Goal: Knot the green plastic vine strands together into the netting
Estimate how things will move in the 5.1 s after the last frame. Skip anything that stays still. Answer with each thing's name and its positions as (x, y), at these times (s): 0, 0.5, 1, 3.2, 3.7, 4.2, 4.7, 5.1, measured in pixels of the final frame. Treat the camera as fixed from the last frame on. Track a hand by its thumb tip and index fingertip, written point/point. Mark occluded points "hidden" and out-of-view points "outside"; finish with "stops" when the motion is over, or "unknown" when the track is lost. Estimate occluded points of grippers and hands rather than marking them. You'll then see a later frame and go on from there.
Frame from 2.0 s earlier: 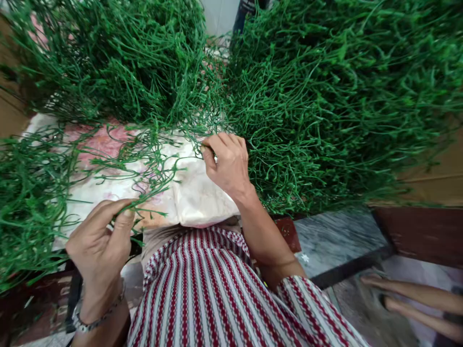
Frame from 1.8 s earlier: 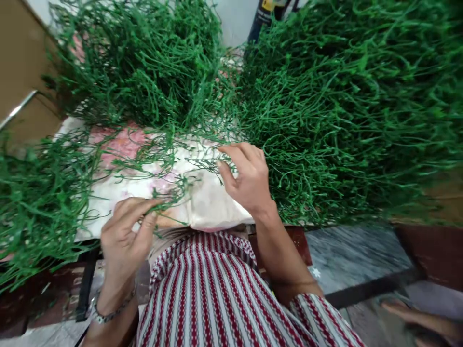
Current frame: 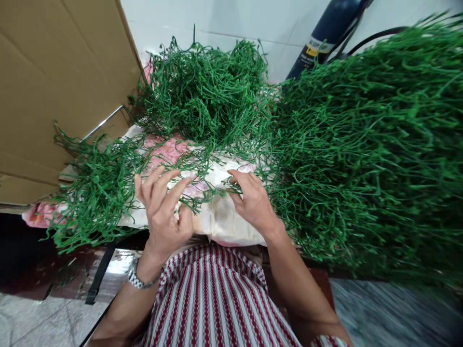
green plastic vine strand bunch: (206, 196) (231, 196) (231, 194) (229, 215) (236, 219) (225, 223) (228, 216) (228, 215)
left hand: (182, 202)/(193, 181) (217, 196)/(226, 194) (219, 215)/(230, 206) (216, 210)/(236, 205) (221, 214)/(231, 210) (215, 214)/(222, 218) (214, 211)/(220, 214) (221, 226)/(231, 222)
right hand: (236, 191)/(228, 172) (236, 204)/(224, 183) (249, 189)/(240, 188) (242, 211)/(236, 207) (250, 212)/(245, 204) (235, 224)/(234, 217) (258, 212)/(252, 201) (238, 214)/(231, 210)

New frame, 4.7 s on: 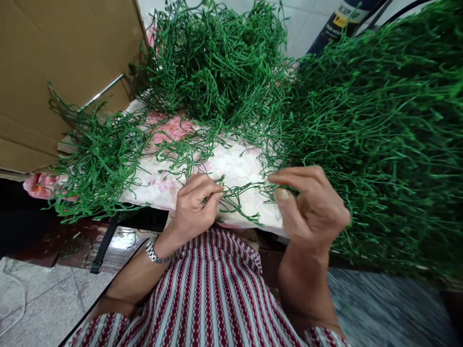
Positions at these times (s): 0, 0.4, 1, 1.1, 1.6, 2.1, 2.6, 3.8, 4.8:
green plastic vine strand bunch: (233, 196) (234, 195) (236, 183) (238, 182) (240, 184) (233, 198) (232, 196) (232, 209) (230, 197)
left hand: (219, 191)/(226, 194) (226, 205)/(237, 201) (238, 200)/(238, 199) (239, 200)/(239, 201) (233, 199)/(236, 198) (225, 199)/(233, 203) (226, 201)/(233, 199) (228, 209)/(222, 222) (226, 199)/(229, 193)
right hand: (266, 191)/(261, 179) (244, 194)/(237, 191) (242, 193)/(236, 187) (242, 192)/(237, 187) (242, 194)/(239, 188) (229, 209)/(229, 190) (238, 199)/(235, 189) (237, 212)/(230, 209) (229, 202)/(226, 197)

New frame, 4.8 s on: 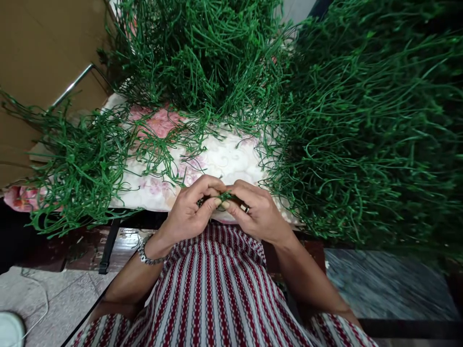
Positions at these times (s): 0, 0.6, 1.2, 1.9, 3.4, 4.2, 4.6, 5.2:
green plastic vine strand bunch: (225, 197) (232, 206) (235, 202) (230, 186) (228, 184) (230, 193) (230, 193) (232, 222)
left hand: (220, 200)/(223, 193) (226, 206)/(224, 215) (224, 200)/(225, 207) (229, 179)/(224, 186) (220, 187)/(223, 190) (221, 195)/(224, 201) (223, 194)/(224, 199) (209, 216)/(209, 231)
right hand: (224, 203)/(221, 197) (224, 216)/(228, 208) (270, 204)/(268, 210) (226, 191)/(228, 190) (229, 194)/(229, 190) (227, 198)/(227, 198) (228, 199)/(232, 200) (238, 218)/(240, 228)

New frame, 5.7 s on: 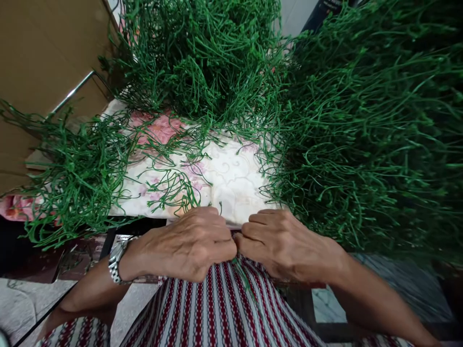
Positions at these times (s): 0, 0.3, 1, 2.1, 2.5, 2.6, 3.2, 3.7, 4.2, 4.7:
green plastic vine strand bunch: (239, 262) (210, 254) (224, 189) (230, 205) (231, 210) (229, 210) (230, 256) (230, 222) (231, 275) (222, 193)
left hand: (217, 240)/(215, 258) (206, 240)/(207, 256) (221, 186)/(218, 188) (225, 203)/(222, 210) (221, 209)/(226, 215) (221, 210)/(225, 216) (212, 244)/(208, 256) (227, 227)/(219, 233) (205, 261)/(202, 271) (226, 189)/(222, 197)
right hand: (243, 245)/(250, 252) (307, 238)/(294, 243) (219, 202)/(219, 187) (225, 212)/(228, 207) (232, 211)/(232, 218) (233, 213)/(231, 218) (243, 246)/(244, 254) (241, 224)/(237, 230) (245, 261)/(250, 268) (247, 201)/(242, 204)

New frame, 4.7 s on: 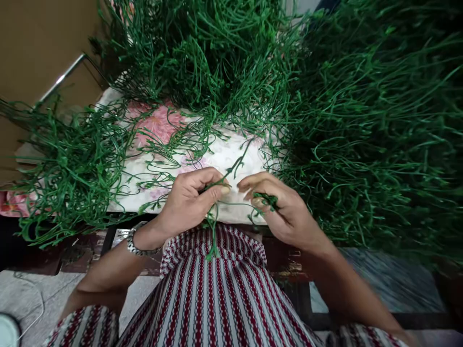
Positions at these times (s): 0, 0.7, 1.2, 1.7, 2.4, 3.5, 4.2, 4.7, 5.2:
green plastic vine strand bunch: (226, 191) (240, 202) (218, 205) (209, 183) (225, 183) (234, 190) (237, 200) (213, 196) (206, 188)
left hand: (230, 187)/(225, 195) (235, 192)/(242, 193) (224, 163)/(216, 166) (207, 154)/(197, 158) (236, 185)/(229, 185) (239, 195)/(231, 206) (217, 198)/(231, 189) (215, 189)/(213, 188) (192, 171)/(181, 167)
right hand: (253, 199)/(247, 203) (231, 209)/(230, 210) (223, 213)/(222, 216) (312, 226)/(308, 226) (345, 191)/(395, 155) unknown

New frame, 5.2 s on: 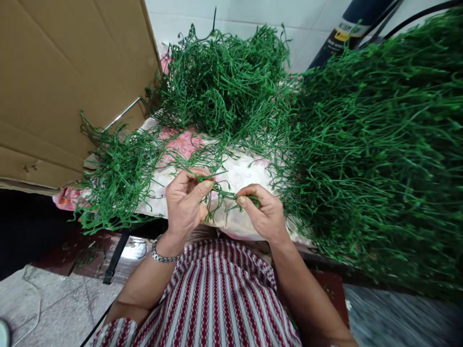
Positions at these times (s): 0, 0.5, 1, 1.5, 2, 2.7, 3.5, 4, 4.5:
green plastic vine strand bunch: (220, 195) (214, 216) (220, 202) hidden hidden hidden hidden hidden hidden
green plastic vine strand: hidden hidden hidden (208, 168) (225, 188) (227, 211) (233, 226) (227, 255) (206, 255)
left hand: (211, 180)/(204, 176) (210, 217)/(218, 219) (192, 200)/(206, 189) (202, 172)/(209, 168) (220, 196)/(221, 202) (220, 211)/(228, 207) (220, 227)/(233, 229) (217, 243)/(218, 262) (211, 244)/(221, 257)
right hand: (239, 199)/(237, 199) (220, 200)/(219, 192) (229, 206)/(222, 192) unknown

